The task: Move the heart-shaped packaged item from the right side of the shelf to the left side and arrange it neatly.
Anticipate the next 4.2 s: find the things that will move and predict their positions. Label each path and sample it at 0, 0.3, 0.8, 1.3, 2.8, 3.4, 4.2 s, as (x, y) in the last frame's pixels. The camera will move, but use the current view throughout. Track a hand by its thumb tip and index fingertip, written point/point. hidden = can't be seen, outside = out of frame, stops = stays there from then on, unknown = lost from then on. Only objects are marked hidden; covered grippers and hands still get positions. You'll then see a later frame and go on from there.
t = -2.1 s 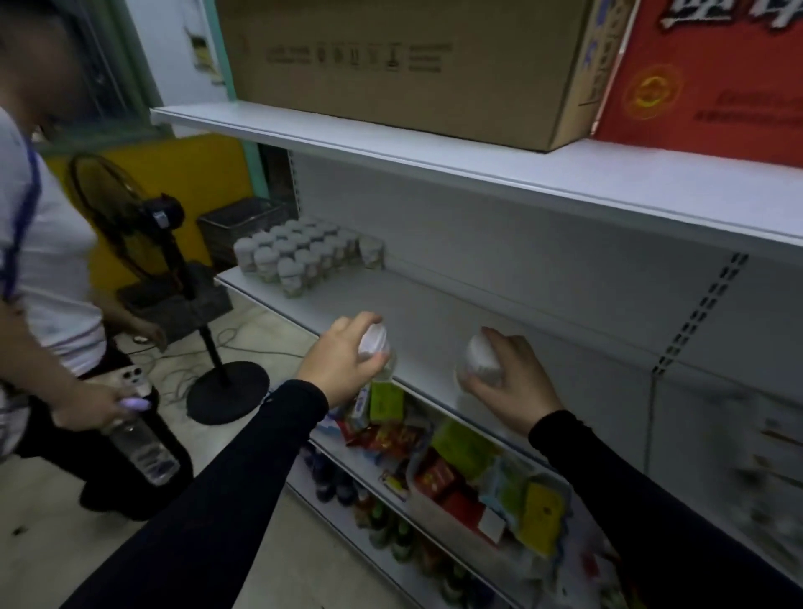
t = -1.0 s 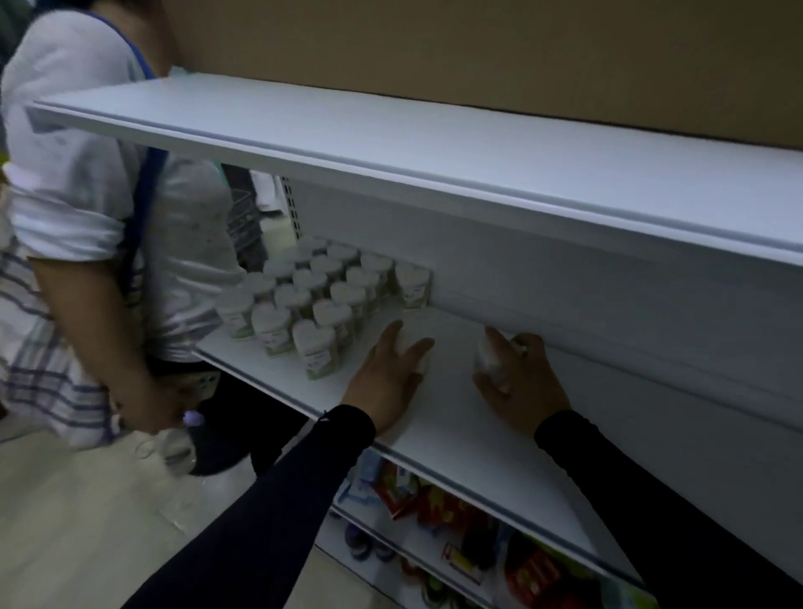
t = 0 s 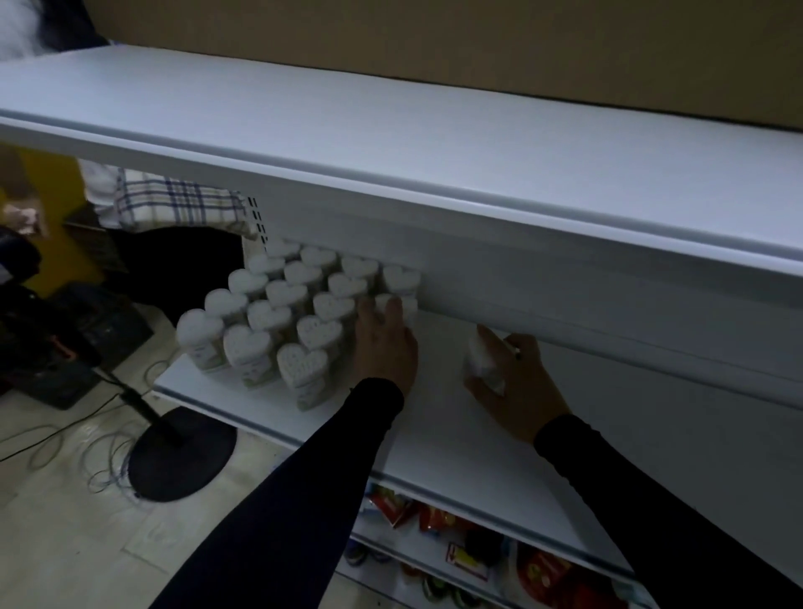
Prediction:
white heart-shaped container: (483, 359) (483, 359) (484, 359) (475, 366) (385, 329) stops
left hand: (404, 343)/(395, 313) (396, 329)/(390, 297) (392, 326)/(387, 290) (414, 420)/(396, 393) (398, 448)/(379, 388) (424, 403)/(415, 358) outside
right hand: (467, 381)/(481, 332) (467, 380)/(482, 329) (468, 381)/(483, 330) (463, 383)/(475, 329) (370, 359)/(396, 310) (496, 382)/(530, 322) outside

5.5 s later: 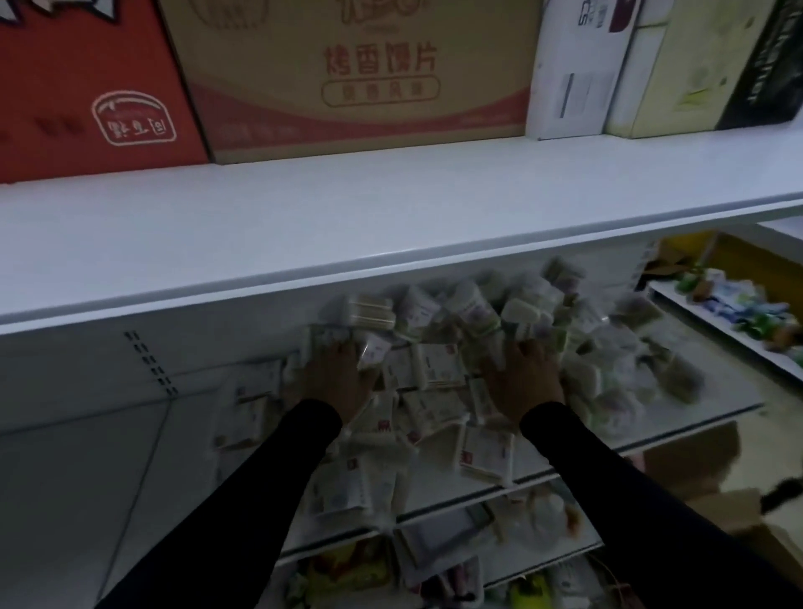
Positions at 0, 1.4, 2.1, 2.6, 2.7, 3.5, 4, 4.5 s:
white heart-shaped container: (369, 350) outside outside outside outside outside outside outside
white heart-shaped container: (499, 348) (179, 446) outside outside outside outside outside outside
left hand: (376, 370)/(356, 353) outside outside outside outside outside outside outside
right hand: (487, 358)/(512, 333) (178, 479)/(170, 434) outside outside outside outside outside outside

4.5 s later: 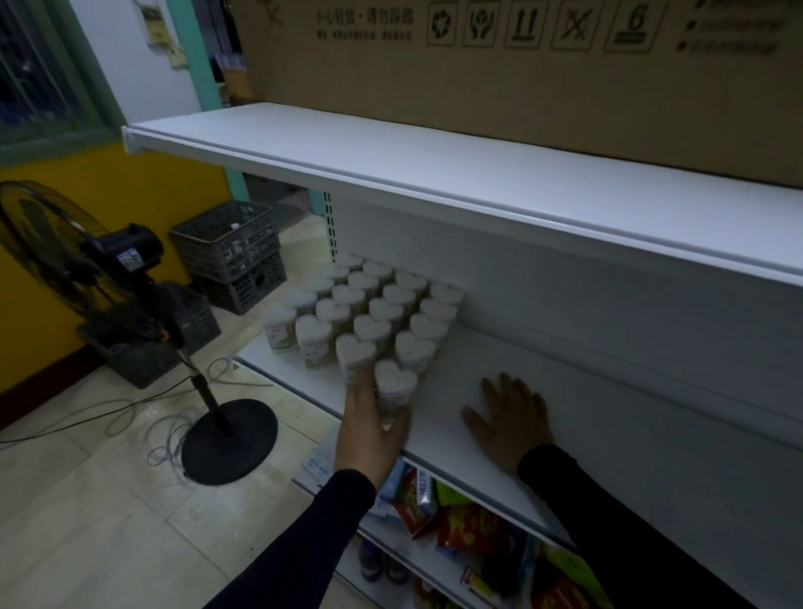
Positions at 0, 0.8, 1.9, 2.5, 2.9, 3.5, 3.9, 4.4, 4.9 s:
left hand: (405, 406)/(378, 363) (410, 399)/(379, 364) outside unknown
right hand: (467, 406)/(486, 375) (469, 405)/(487, 375) outside unknown

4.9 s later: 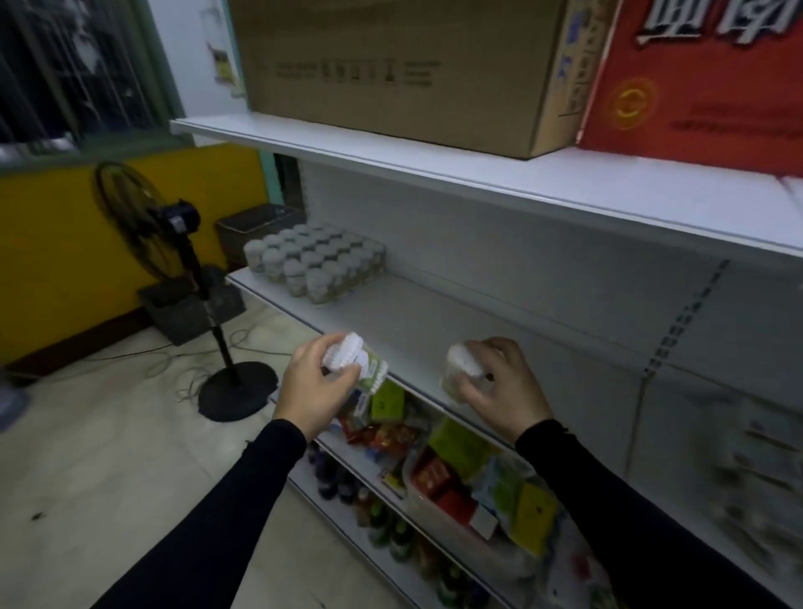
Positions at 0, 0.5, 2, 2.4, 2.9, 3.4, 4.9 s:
white heart-shaped container: (356, 363) (334, 322) (356, 292) (375, 282) (383, 268) (382, 265) hidden
white heart-shaped container: (464, 370) (410, 316) (398, 262) stops
left hand: (355, 362)/(349, 335) (334, 320)/(328, 301) (360, 305)/(347, 278) (366, 310)/(358, 303) (373, 317)/(360, 311) (374, 324)/(360, 320) outside
right hand: (458, 380)/(464, 348) (399, 320)/(406, 301) (386, 267)/(402, 251) (366, 296)/(376, 279) (380, 283)/(389, 266) (376, 278)/(389, 260) outside

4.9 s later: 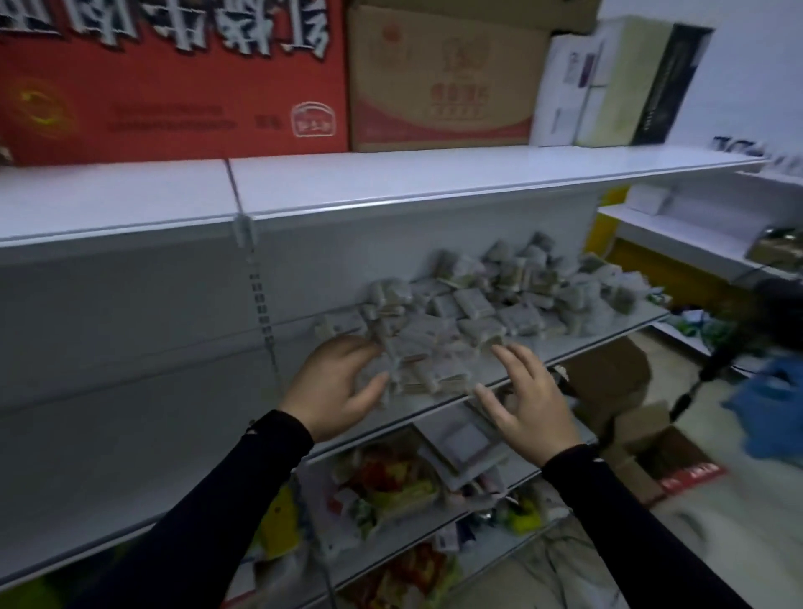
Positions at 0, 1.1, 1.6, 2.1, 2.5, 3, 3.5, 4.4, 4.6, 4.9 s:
white heart-shaped container: hidden hidden (561, 285) (559, 276) (501, 289) (362, 358) (0, 530) outside outside outside
white heart-shaped container: hidden (588, 286) (598, 276) (601, 274) (558, 269) (435, 318) (178, 426) outside outside outside
left hand: (391, 373)/(380, 361) (554, 287)/(542, 274) (560, 291)/(545, 273) (568, 285)/(544, 268) (509, 297)/(492, 278) (386, 353)/(329, 336) (67, 538)/outside outside outside outside
right hand: (479, 384)/(490, 345) (574, 296)/(575, 277) (580, 297)/(585, 282) (590, 285)/(593, 263) (555, 280)/(549, 257) (431, 335)/(417, 303) (169, 453)/(168, 428) outside outside outside

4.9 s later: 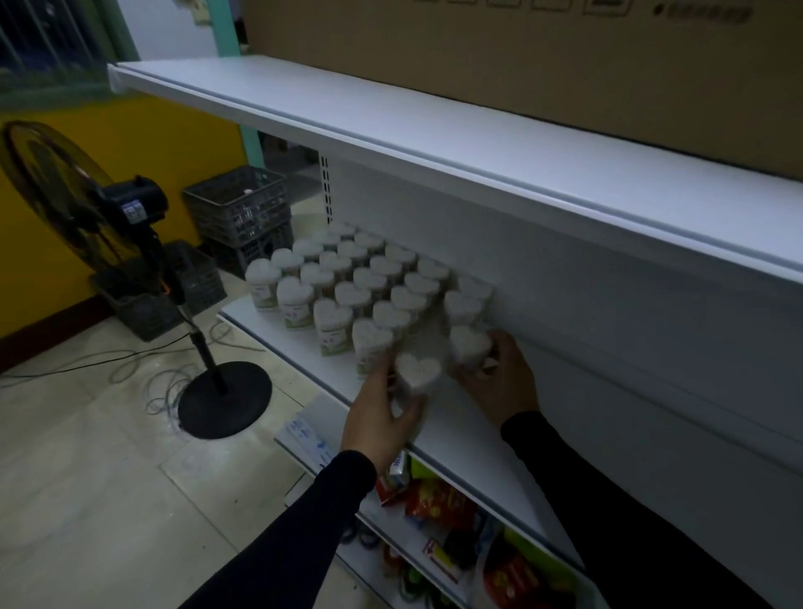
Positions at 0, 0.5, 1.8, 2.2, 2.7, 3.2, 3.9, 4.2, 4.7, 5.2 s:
white heart-shaped container: (418, 378) (418, 377) (437, 349) (437, 348) (436, 345) (436, 345) hidden hidden hidden hidden
white heart-shaped container: (470, 347) (448, 328) (452, 324) (452, 324) (452, 324) (452, 324) hidden hidden hidden hidden
left hand: (426, 391)/(406, 349) (426, 394)/(402, 349) (446, 364)/(417, 340) (446, 368)/(418, 342) (478, 376)/(461, 347) outside outside outside outside outside
right hand: (450, 368)/(473, 343) (433, 353)/(459, 319) (502, 406)/(518, 376) (510, 411)/(518, 375) (567, 412)/(583, 370) outside unknown

